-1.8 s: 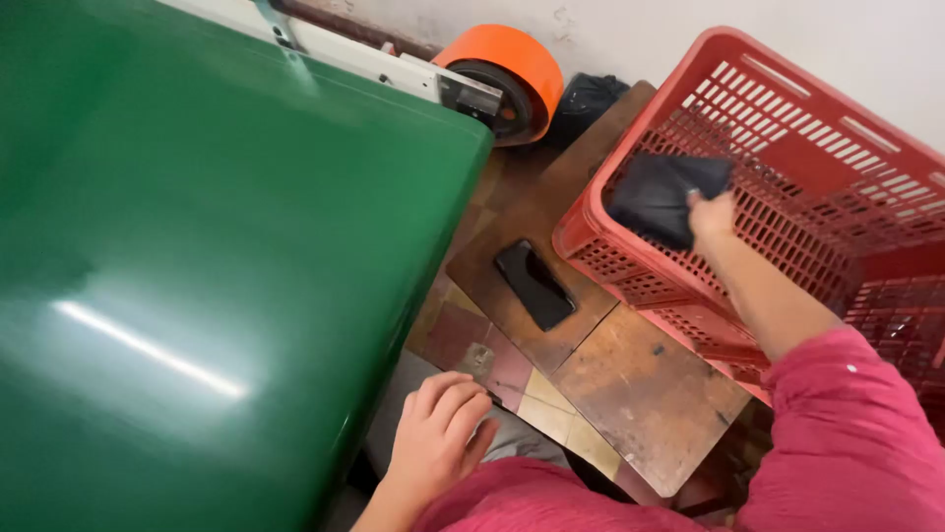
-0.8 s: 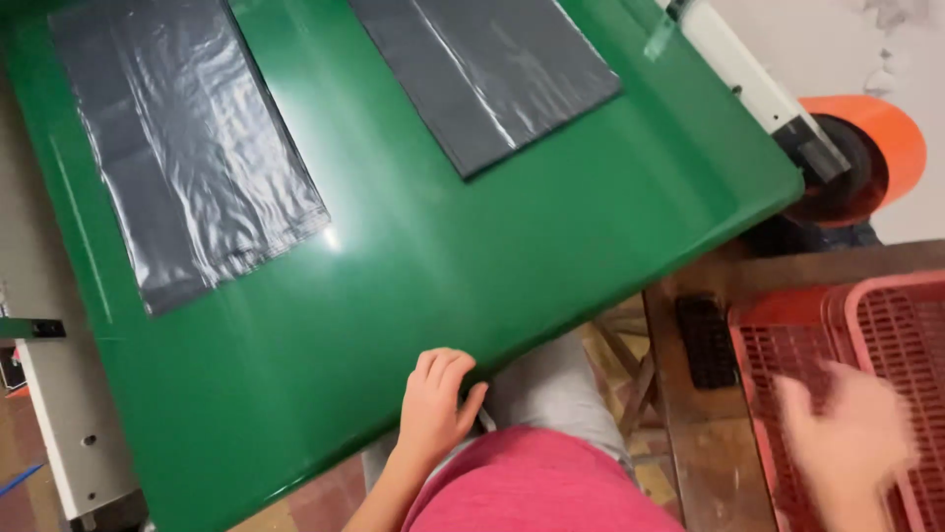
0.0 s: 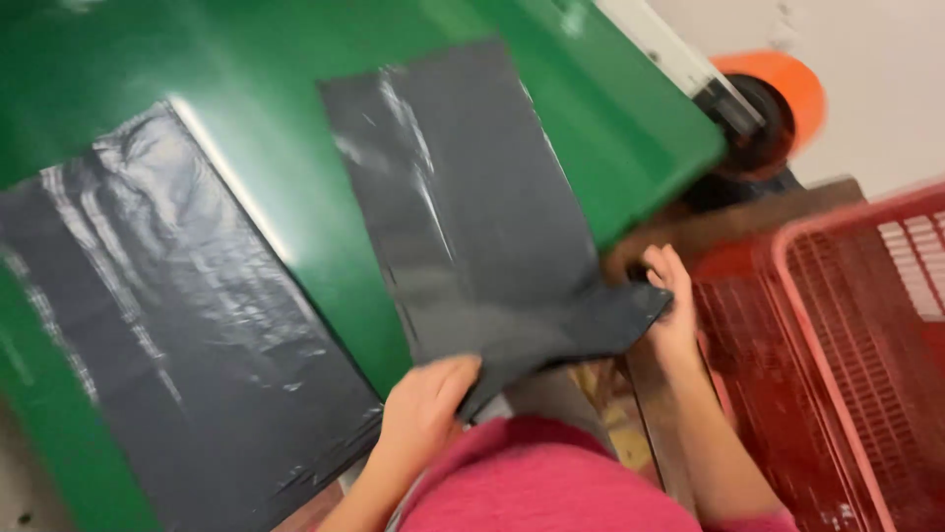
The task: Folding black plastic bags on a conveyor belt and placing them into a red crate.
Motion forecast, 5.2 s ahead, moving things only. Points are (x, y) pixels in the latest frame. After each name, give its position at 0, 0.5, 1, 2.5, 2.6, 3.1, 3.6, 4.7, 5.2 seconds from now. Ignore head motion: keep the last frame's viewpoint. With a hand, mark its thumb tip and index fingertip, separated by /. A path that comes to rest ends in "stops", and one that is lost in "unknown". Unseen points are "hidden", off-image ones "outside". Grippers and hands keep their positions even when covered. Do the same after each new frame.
black plastic bag: (470, 229) (478, 180) (476, 177) (481, 249) (493, 232) (492, 244) stops
black plastic bag: (185, 325) (185, 325) (185, 325) (185, 325) (185, 325) (185, 325) (186, 313) (240, 259) (210, 278)
left hand: (457, 401)/(471, 366) (378, 108)/(362, 101) (380, 143)/(426, 152) (445, 238)/(443, 267) (425, 192)/(436, 229) (442, 223)/(430, 239) (296, 471)/(211, 430) (87, 227)/(79, 233) (59, 303)/(151, 275)
right hand: (663, 281)/(668, 252) (533, 84)/(541, 71) (512, 99)/(512, 84) (469, 321)/(452, 293) (493, 294)/(483, 288) (514, 282)/(530, 273) (361, 418)/(308, 378) (231, 179)/(226, 155) (244, 231)/(234, 221)

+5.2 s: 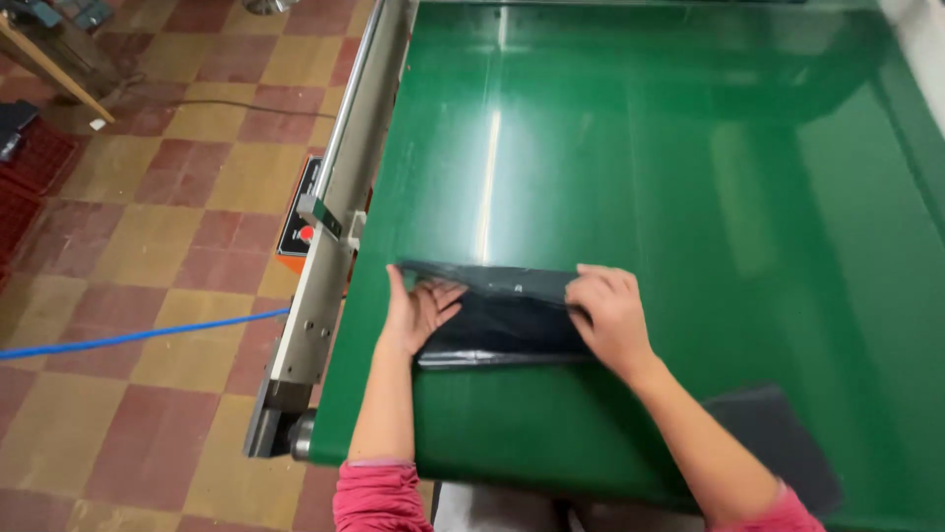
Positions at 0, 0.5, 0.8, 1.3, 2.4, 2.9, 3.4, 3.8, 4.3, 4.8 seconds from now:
black plastic bag: (775, 443) (775, 443) (775, 443) (775, 443) (833, 439) outside outside outside stops
black plastic bag: (502, 313) (517, 355) (551, 356) (602, 336) (882, 451) outside outside outside stops
left hand: (394, 264)/(454, 273) (450, 398)/(435, 362) (483, 412)/(480, 396) (573, 308)/(538, 302) (847, 404)/(828, 369) outside (648, 424)/(649, 395) (740, 492)/(743, 473) outside/(771, 510) outside/(827, 517)
right hand: (570, 307)/(573, 299) (583, 370)/(584, 361) (512, 424)/(499, 394) (626, 349)/(611, 330) (868, 468)/outside outside outside outside (874, 517)/(880, 499) outside/(827, 516)

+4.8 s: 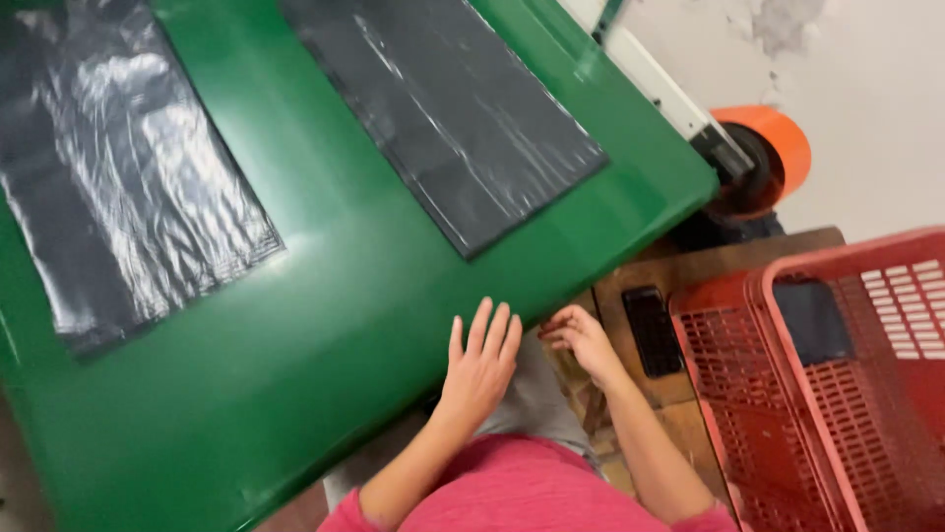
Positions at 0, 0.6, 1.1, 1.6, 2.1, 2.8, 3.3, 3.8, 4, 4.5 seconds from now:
black plastic bag: (443, 103) (486, 205) (473, 204) (464, 208) (470, 208) (489, 228) (503, 231) (493, 245) stops
black plastic bag: (125, 170) (125, 170) (125, 170) (125, 170) (125, 170) (125, 170) (125, 170) (40, 329) (38, 322) (170, 388)
left hand: (508, 359)/(516, 318) (485, 345)/(476, 326) (379, 125)/(366, 121) (363, 178)/(419, 183) (421, 265)/(403, 229) (447, 206)/(434, 223) (423, 275)/(402, 254) (255, 425)/(193, 394) (260, 420)/(197, 389) (194, 462)/(190, 444)
right hand: (564, 329)/(556, 319) (642, 278)/(657, 245) (504, 113)/(512, 89) (500, 152)/(501, 136) (509, 241)/(494, 214) (525, 241)/(513, 238) (452, 265)/(442, 227) (299, 397)/(270, 361) (275, 372)/(273, 358) (392, 302)/(389, 306)

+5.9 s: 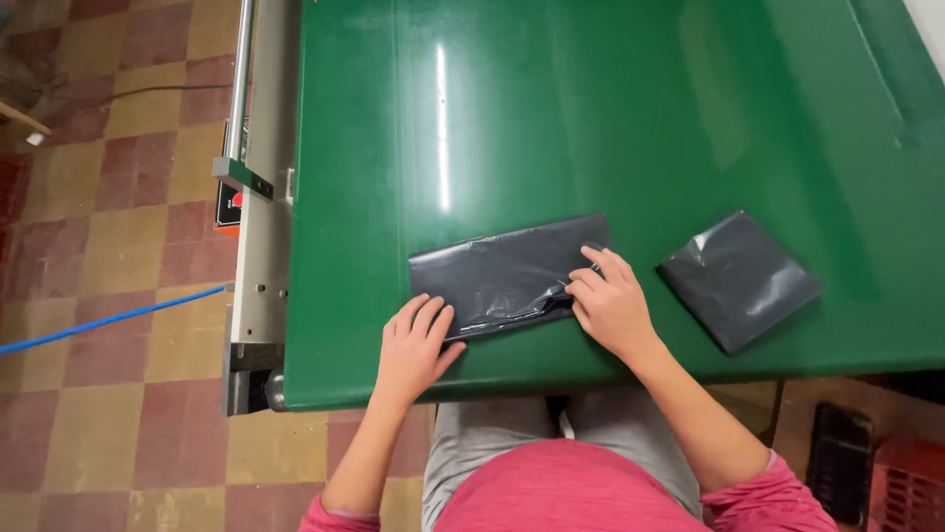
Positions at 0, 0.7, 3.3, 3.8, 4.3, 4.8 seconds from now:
black plastic bag: (509, 276) (584, 276) outside stops
left hand: (461, 346)/(447, 309) (542, 234)/(538, 251) unknown
right hand: (577, 301)/(572, 292) (616, 303)/(600, 291) outside (909, 347)/(931, 331) (835, 373)/(841, 358) (795, 372)/(792, 358)

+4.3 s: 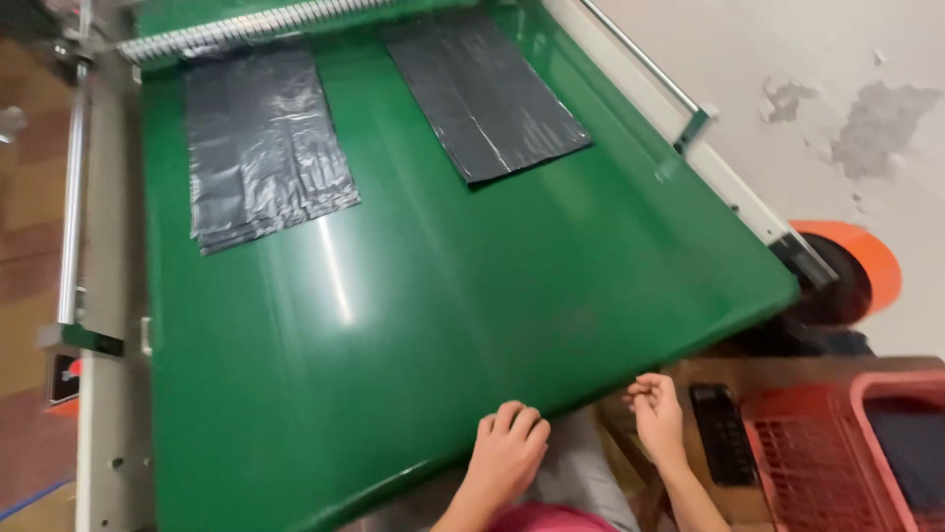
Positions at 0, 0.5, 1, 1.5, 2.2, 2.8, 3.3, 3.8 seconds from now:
black plastic bag: (484, 96) (484, 96) (560, 304) (547, 294) (542, 294) (548, 321) (544, 314) (554, 316)
left hand: (543, 449)/(545, 426) (545, 398)/(560, 366) (539, 423)/(548, 402) (470, 234)/(454, 223) (428, 255)/(478, 260) (488, 387)/(483, 383) (508, 290)/(496, 307) (500, 344)/(482, 326)
right hand: (638, 394)/(638, 380) (614, 401)/(609, 390) (704, 370)/(716, 350) (595, 224)/(612, 206) (607, 294)/(607, 287) (527, 394)/(515, 354) (578, 333)/(564, 316) (515, 334)/(513, 301)

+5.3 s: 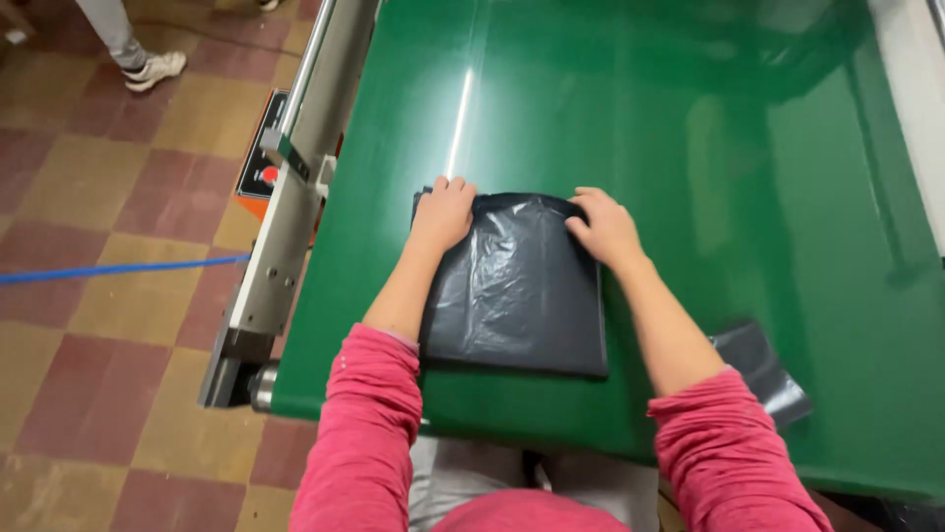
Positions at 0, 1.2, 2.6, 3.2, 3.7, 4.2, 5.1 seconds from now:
black plastic bag: (760, 377) (760, 377) (815, 343) (875, 417) outside outside hidden
black plastic bag: (514, 284) (522, 327) (808, 331) (870, 399) outside outside hidden
left hand: (467, 214)/(468, 198) (473, 403)/(468, 390) (796, 306)/(780, 268) (855, 399)/(896, 381) unknown
right hand: (572, 223)/(576, 202) (487, 417)/(479, 383) (819, 359)/(906, 358) (894, 422)/outside outside outside (812, 475)/(823, 463)

